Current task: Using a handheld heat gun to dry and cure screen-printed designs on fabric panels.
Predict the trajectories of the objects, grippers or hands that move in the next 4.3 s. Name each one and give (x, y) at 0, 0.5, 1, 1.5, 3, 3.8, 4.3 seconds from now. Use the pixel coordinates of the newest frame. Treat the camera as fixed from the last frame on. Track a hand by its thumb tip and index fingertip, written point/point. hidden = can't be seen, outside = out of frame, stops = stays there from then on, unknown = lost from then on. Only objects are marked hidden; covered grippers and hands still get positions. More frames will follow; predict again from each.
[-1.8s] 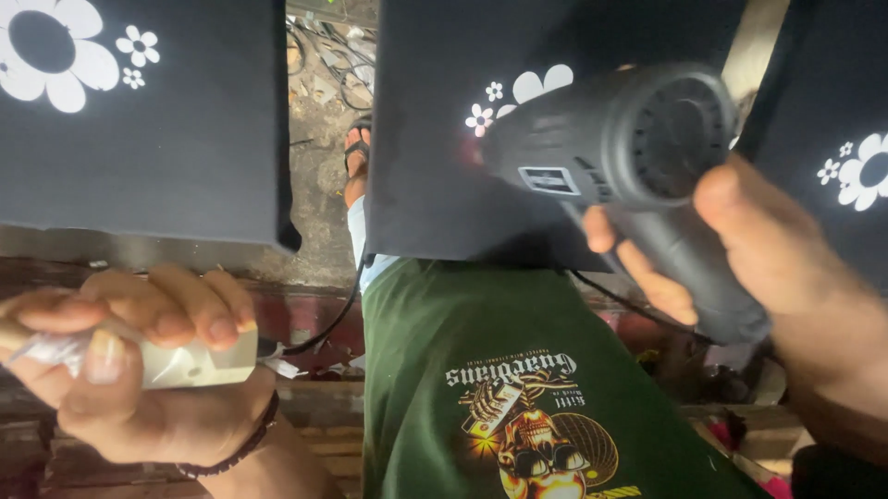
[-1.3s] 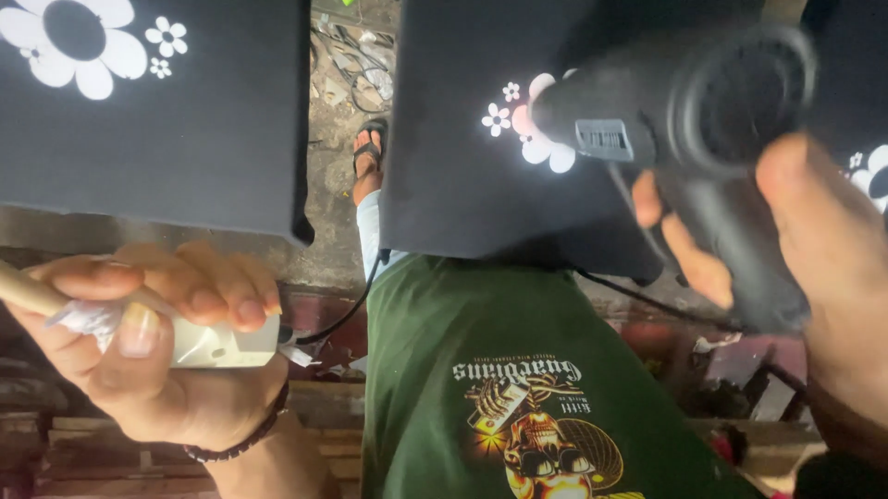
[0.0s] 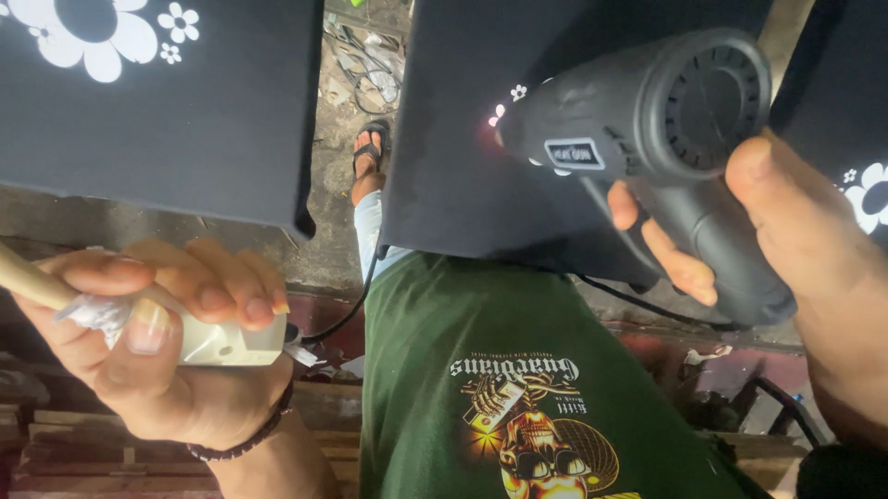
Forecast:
black heat gun: (666, 139) (739, 156) (747, 192) (724, 209) (857, 217) outside outside
white extension socket with cream cord: (222, 340) (232, 332) (256, 315) (257, 313) (322, 260) (322, 264) (320, 268)
left hand: (165, 307)/(135, 280) (167, 298)/(134, 273) (195, 289)/(170, 253) (184, 292)/(173, 251) (255, 219)/(263, 177) (320, 303)/(258, 185) (269, 243)/(251, 189)
right hand: (761, 136)/(624, 148) (801, 170)/(673, 185) (820, 224)/(694, 214) (812, 218)/(671, 218) outside/(770, 273) outside/(812, 234) outside/(828, 197)

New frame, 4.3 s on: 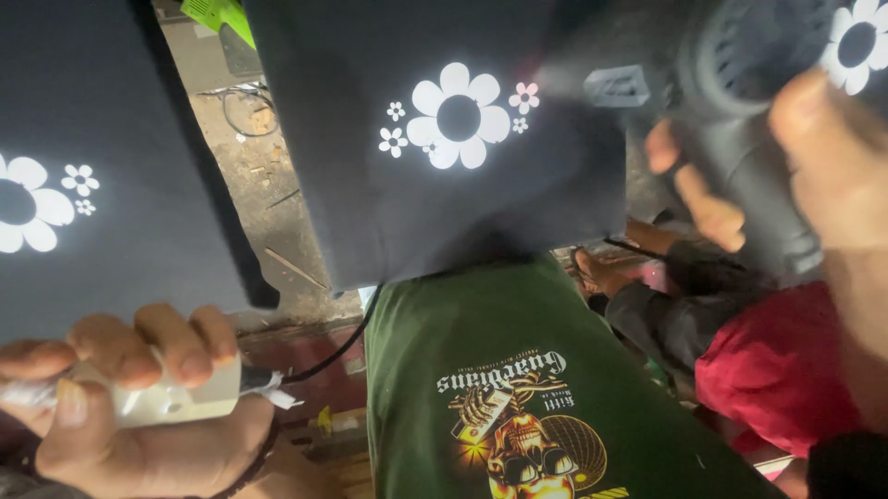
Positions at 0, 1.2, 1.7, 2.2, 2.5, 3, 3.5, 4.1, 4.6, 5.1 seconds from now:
black heat gun: (721, 90) hidden hidden outside outside outside outside outside outside outside
white extension socket with cream cord: (169, 392) outside outside outside outside outside outside outside outside outside
left hand: (112, 390)/(53, 365) outside outside outside outside outside outside outside outside outside

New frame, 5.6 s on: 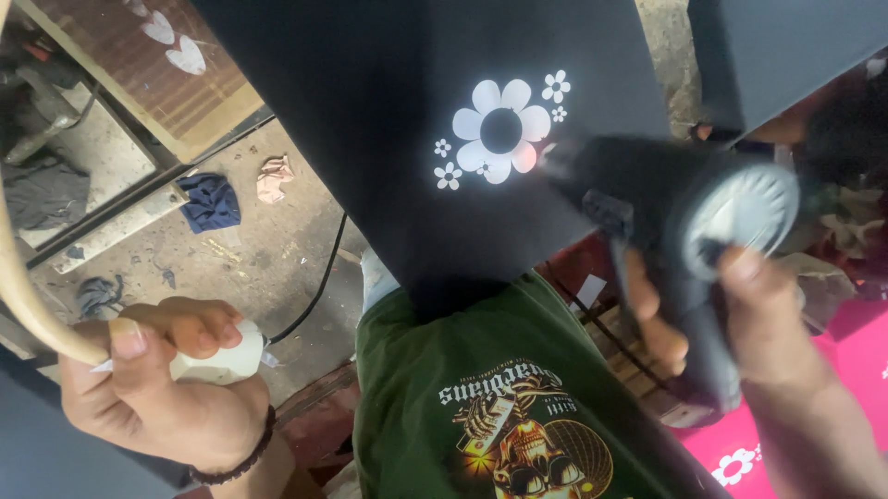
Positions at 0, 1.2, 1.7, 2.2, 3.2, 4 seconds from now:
black heat gun: (680, 229) (638, 204) (594, 257) (599, 217) (614, 179) (620, 134)
white extension socket with cream cord: (219, 355) (187, 369) (185, 370) (173, 391) (166, 393) (185, 394)
left hand: (129, 334)/(145, 334) (77, 353)/(127, 370) (63, 358)/(117, 383) (37, 388)/(108, 415) (38, 393)/(107, 417) (69, 389)/(133, 422)
right hand: (722, 258)/(634, 253) (666, 233)/(596, 224) (646, 274)/(576, 292) (643, 235)/(569, 256) (676, 180)/(610, 213) (653, 164)/(611, 214)

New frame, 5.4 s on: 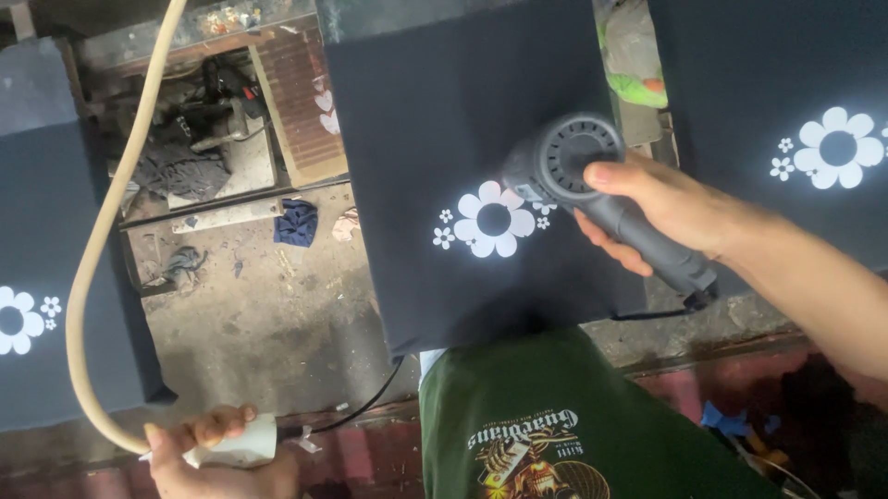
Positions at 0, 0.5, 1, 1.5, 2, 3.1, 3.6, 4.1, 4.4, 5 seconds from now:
black heat gun: (590, 180) (608, 191) (644, 226) (614, 228) (592, 191) (555, 238) (648, 199) (657, 207) (664, 214) (625, 256)
white extension socket with cream cord: (236, 441) (261, 446) (267, 451) (269, 456) (273, 452) (278, 421) (279, 402) (282, 395) (281, 392) (257, 411)
left hand: (155, 433)/(198, 447) (181, 441)/(221, 450) (188, 443)/(233, 454) (189, 449)/(232, 462) (196, 443)/(238, 459) (203, 403)/(243, 427) (204, 386)/(246, 405) (206, 377)/(245, 395) (203, 375)/(242, 396) (178, 398)/(222, 415)
right hand: (589, 180)/(597, 246) (611, 191)/(619, 258) (655, 236)/(632, 263) (621, 232)/(628, 292) (596, 186)/(612, 255) (555, 228)/(559, 262) (655, 207)/(641, 249) (671, 211)/(655, 263) (683, 220)/(660, 265) (637, 250)/(616, 268)

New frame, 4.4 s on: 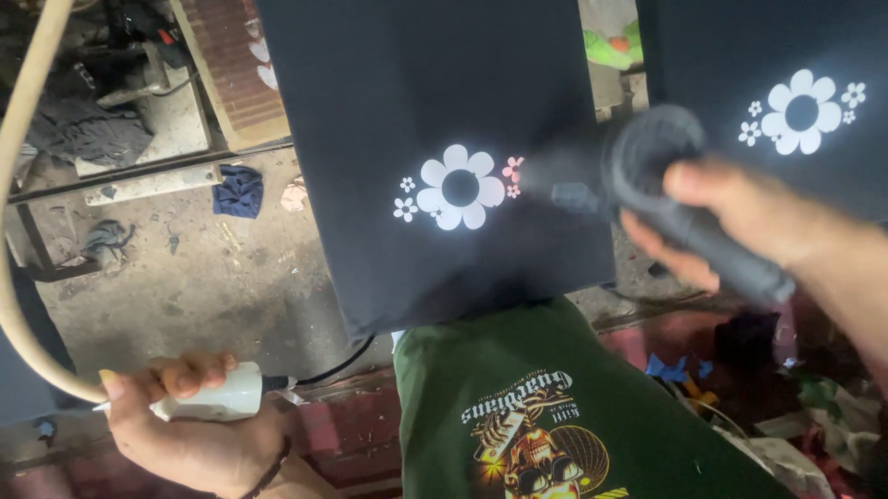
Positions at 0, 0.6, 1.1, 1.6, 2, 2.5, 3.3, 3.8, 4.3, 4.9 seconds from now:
black heat gun: (649, 180) (607, 227) (481, 211) (473, 171) (434, 188) (466, 271) (495, 182) (378, 135) outside outside
white extension socket with cream cord: (218, 394) (189, 419) (130, 479) (89, 489) (71, 485) (62, 497) outside outside outside outside
left hand: (111, 385)/(169, 403) (77, 416)/(143, 428) (8, 486)/(78, 498) outside outside outside (37, 491)/(90, 489) outside outside outside
right hand: (672, 187)/(640, 236) (623, 221)/(595, 240) (485, 212)/(499, 265) (474, 173)/(486, 240) (421, 196)/(459, 266) (467, 251)/(490, 312) (501, 193)/(512, 251) (464, 185)/(429, 215) outside/(6, 388) outside

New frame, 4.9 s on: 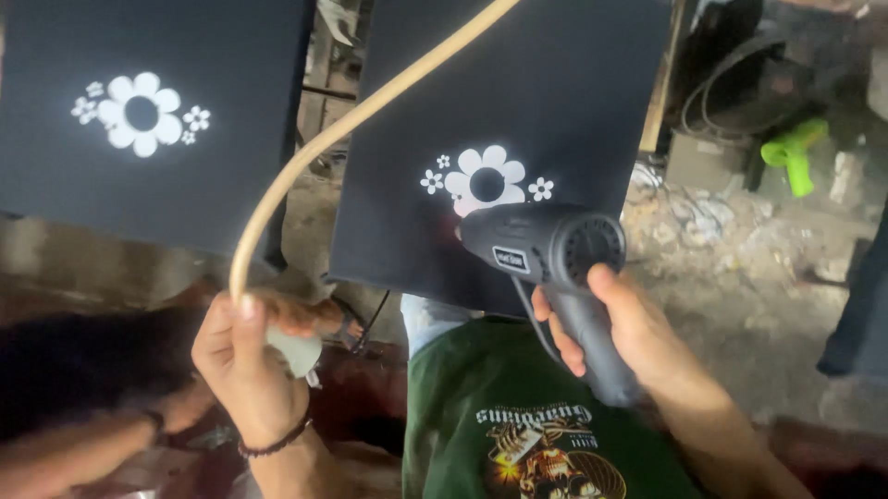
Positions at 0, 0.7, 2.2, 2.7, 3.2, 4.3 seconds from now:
black heat gun: (562, 263) (562, 235) hidden hidden hidden (549, 272)
white extension socket with cream cord: (293, 348) (221, 193) hidden hidden (207, 186) (208, 145)
left hand: (253, 302)/(285, 333) (243, 147)/(247, 173) (238, 120)/(251, 154) (214, 95)/(224, 130) (247, 123)/(242, 144) (188, 75)/(196, 117)
right hand: (602, 271)/(546, 315) (572, 237)/(521, 277) unknown

